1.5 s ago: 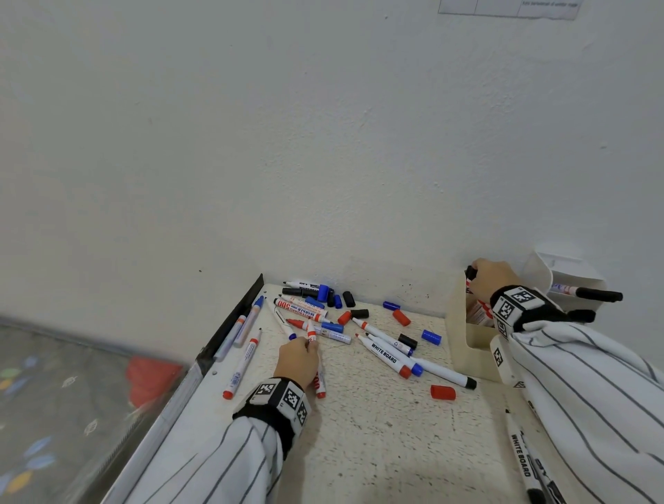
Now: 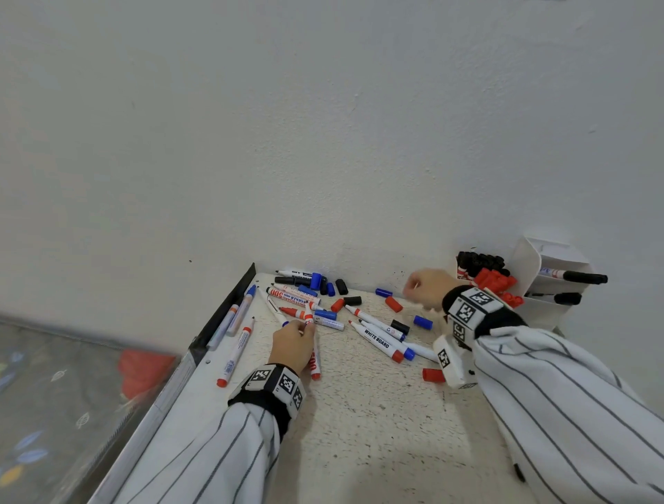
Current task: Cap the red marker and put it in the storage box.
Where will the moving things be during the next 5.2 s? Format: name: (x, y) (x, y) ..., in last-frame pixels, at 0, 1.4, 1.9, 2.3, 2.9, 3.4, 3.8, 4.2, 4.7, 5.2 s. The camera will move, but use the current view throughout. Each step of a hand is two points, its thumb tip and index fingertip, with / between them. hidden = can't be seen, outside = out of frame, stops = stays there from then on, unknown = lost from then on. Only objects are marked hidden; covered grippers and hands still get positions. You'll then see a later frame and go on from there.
red marker with striped white barrel: (312, 343) (312, 322) (318, 325) (326, 325) (341, 332) (349, 320) (354, 308) (486, 273) (470, 288) hidden
small red marker cap: (337, 304) hidden (356, 290) (355, 303) (362, 318) (360, 312) (380, 285) (509, 238) (478, 273) hidden
left hand: (312, 322)/(306, 326) (310, 319)/(310, 322) (322, 325)/(320, 319) (324, 324)/(325, 313) (343, 333)/(347, 320) (349, 312)/(355, 330) (343, 300)/(348, 320) (298, 308)/(292, 296) (283, 303)/(295, 293) (293, 301)/(301, 294)
right hand: (405, 291)/(406, 292) (337, 313)/(332, 308) (350, 287)/(346, 281) (352, 308)/(344, 299) (354, 320)/(355, 319) (362, 291)/(368, 313) (373, 281)/(375, 289) (499, 237)/(496, 235) (477, 285)/(476, 286) (401, 265)/(394, 261)

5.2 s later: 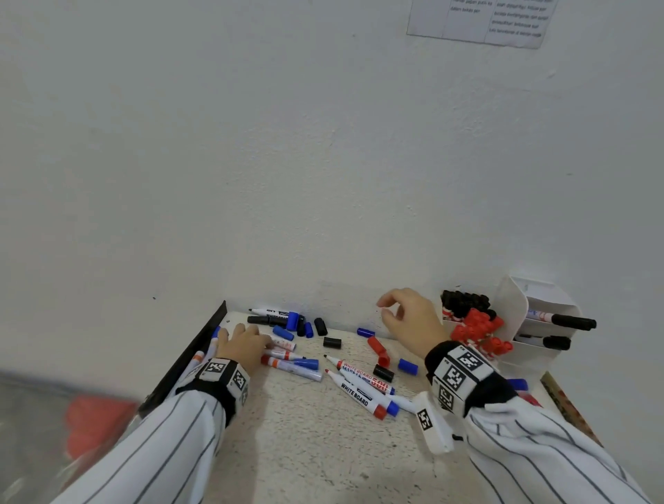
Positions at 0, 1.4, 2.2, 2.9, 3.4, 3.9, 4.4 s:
black marker with red lettering: (276, 342) (260, 335) (309, 375) (335, 416) (342, 434) (354, 436) (366, 406)
black marker cap: hidden (325, 349) (362, 340) (375, 398) (378, 428) (375, 432) (405, 393)
red Artline marker: (287, 367) (287, 367) (287, 367) (287, 367) (287, 367) (287, 367) (260, 453)
left hand: (265, 347)/(274, 337) (254, 343)/(256, 334) (307, 390)/(308, 382) (325, 427)/(335, 412) (344, 448)/(349, 433) (353, 441)/(358, 465) (305, 444)/(297, 414)
right hand: (383, 309)/(375, 303) (324, 356)/(312, 348) (354, 347)/(351, 338) (383, 402)/(373, 391) (373, 397)/(389, 436) (373, 401)/(381, 439) (403, 367)/(415, 401)

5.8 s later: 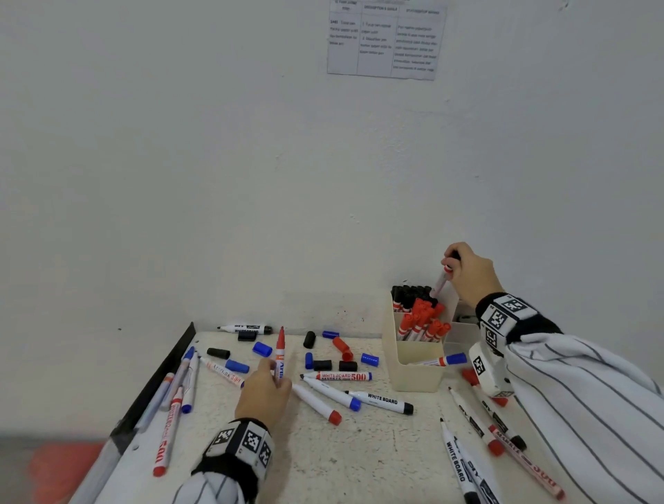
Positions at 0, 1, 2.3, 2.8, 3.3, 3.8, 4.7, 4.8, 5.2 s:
black marker with red lettering: (442, 280) (396, 305) (395, 302) (395, 304) (396, 305) (397, 305) (445, 255) (448, 263) (432, 276)
black marker cap: (454, 257) (397, 296) (397, 289) (397, 292) (397, 293) (398, 295) (457, 234) (459, 241) (451, 262)
right hand: (452, 257)/(445, 258) (404, 297)/(394, 291) (400, 287)/(393, 285) (396, 287)/(399, 289) (396, 288)/(400, 292) (407, 293)/(396, 289) (435, 223)/(448, 242) (437, 233)/(448, 248) (427, 259)/(437, 267)

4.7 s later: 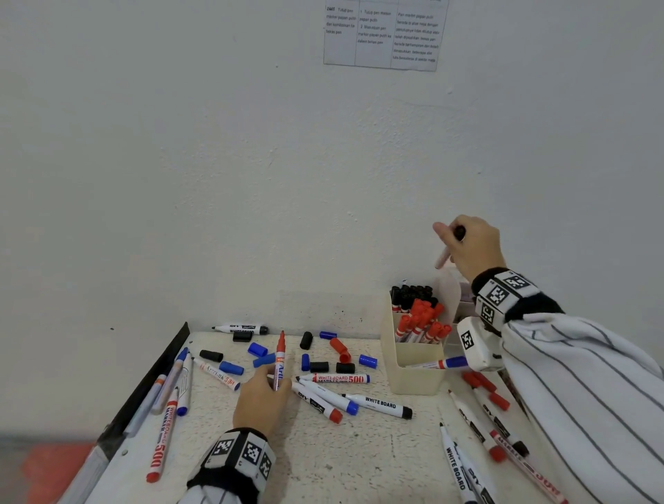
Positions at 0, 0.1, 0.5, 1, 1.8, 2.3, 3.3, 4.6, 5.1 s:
black marker with red lettering: (446, 255) (449, 263) (433, 276) (452, 268) (489, 287) (478, 297) (470, 296) stops
black marker cap: (459, 233) (461, 240) (453, 262) (473, 246) (520, 273) (498, 295) (484, 295) stops
right hand: (436, 222)/(449, 241) (438, 231)/(450, 247) (428, 259)/(437, 266) (460, 250)/(461, 247) (506, 278)/(512, 264) (494, 297)/(493, 289) (486, 300)/(480, 292) (408, 297)/(400, 295) (335, 382)/(334, 357)

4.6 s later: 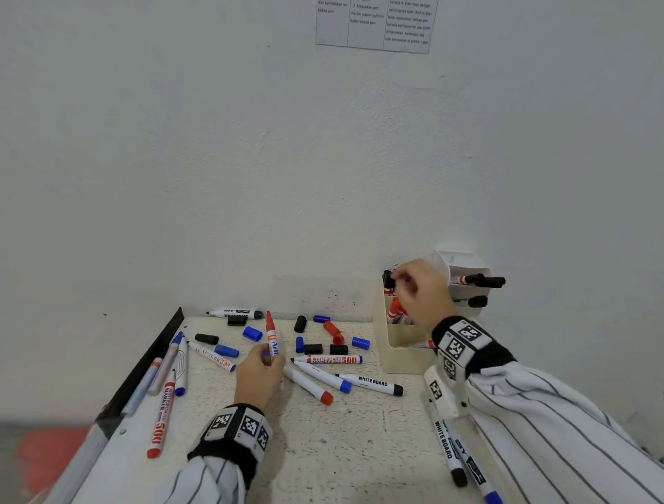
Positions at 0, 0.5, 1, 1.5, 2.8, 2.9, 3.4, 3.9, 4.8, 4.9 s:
red Artline marker: (273, 342) (275, 343) (289, 350) (300, 365) (319, 370) (321, 371) (315, 369) (319, 373) (409, 287) (404, 302)
long red marker cap: (472, 360) (472, 360) (472, 360) (475, 362) (371, 344) (362, 347) (347, 354) (346, 361) (429, 274) (418, 283)
white marker with red end and black lettering: (308, 385) (308, 385) (308, 385) (308, 385) (308, 385) (308, 385) (308, 385) (308, 385) (306, 396) (303, 403)
left hand: (281, 353)/(273, 342) (281, 354)/(272, 343) (291, 361)/(288, 352) (301, 369)/(300, 359) (310, 378)/(320, 364) (312, 379)/(321, 364) (317, 370)/(322, 361) (317, 374)/(322, 366) (302, 376)/(302, 375) (301, 378)/(302, 373)
right hand: (399, 279)/(391, 277) (328, 362)/(327, 339) (364, 364)/(360, 367) (482, 378)/(471, 357) (366, 350)/(363, 343) (359, 351)/(354, 345) (345, 355)/(338, 350) (341, 360)/(338, 361) (429, 272)/(422, 270) (418, 281)/(413, 277)

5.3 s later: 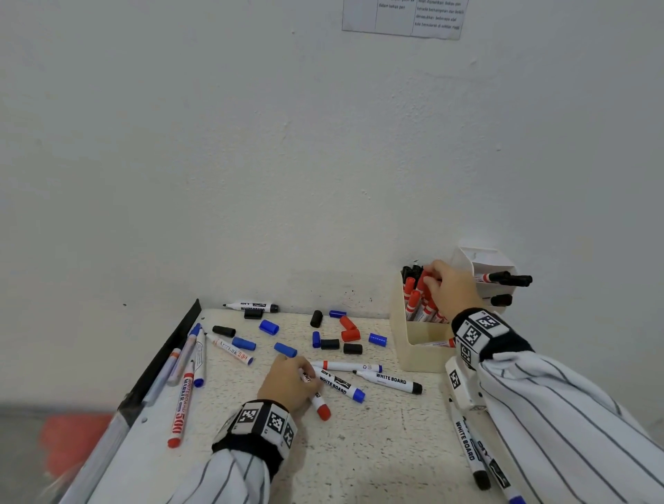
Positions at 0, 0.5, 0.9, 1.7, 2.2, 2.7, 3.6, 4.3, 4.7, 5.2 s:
red Artline marker: (416, 300) (422, 283) (416, 301) (415, 304) hidden hidden hidden hidden hidden hidden
long red marker cap: (424, 280) (436, 256) (423, 280) (422, 291) hidden hidden hidden hidden hidden hidden
white marker with red end and black lettering: (316, 399) (305, 369) (304, 361) (305, 367) (305, 362) (303, 360) (305, 350) (303, 414) (305, 445) (303, 472)
wide red marker cap: (351, 335) (351, 335) (351, 335) (351, 335) (351, 335) (349, 336) (352, 320) (335, 383) (335, 406) (339, 433)
left hand: (324, 379)/(315, 372) (307, 356)/(302, 332) (306, 355)/(296, 329) (310, 358)/(302, 337) (310, 359)/(299, 334) (304, 351)/(298, 333) (302, 350)/(303, 334) (312, 417)/(309, 381) (308, 439)/(312, 408) (311, 460)/(315, 429)
right hand: (427, 275)/(424, 274) (441, 248)/(439, 242) (413, 288)/(420, 273) (419, 297)/(415, 282) (411, 297)/(410, 276) (342, 349)/(340, 324) (355, 320)/(343, 308) (337, 382)/(331, 372) (339, 411)/(325, 393) (346, 443)/(336, 445)

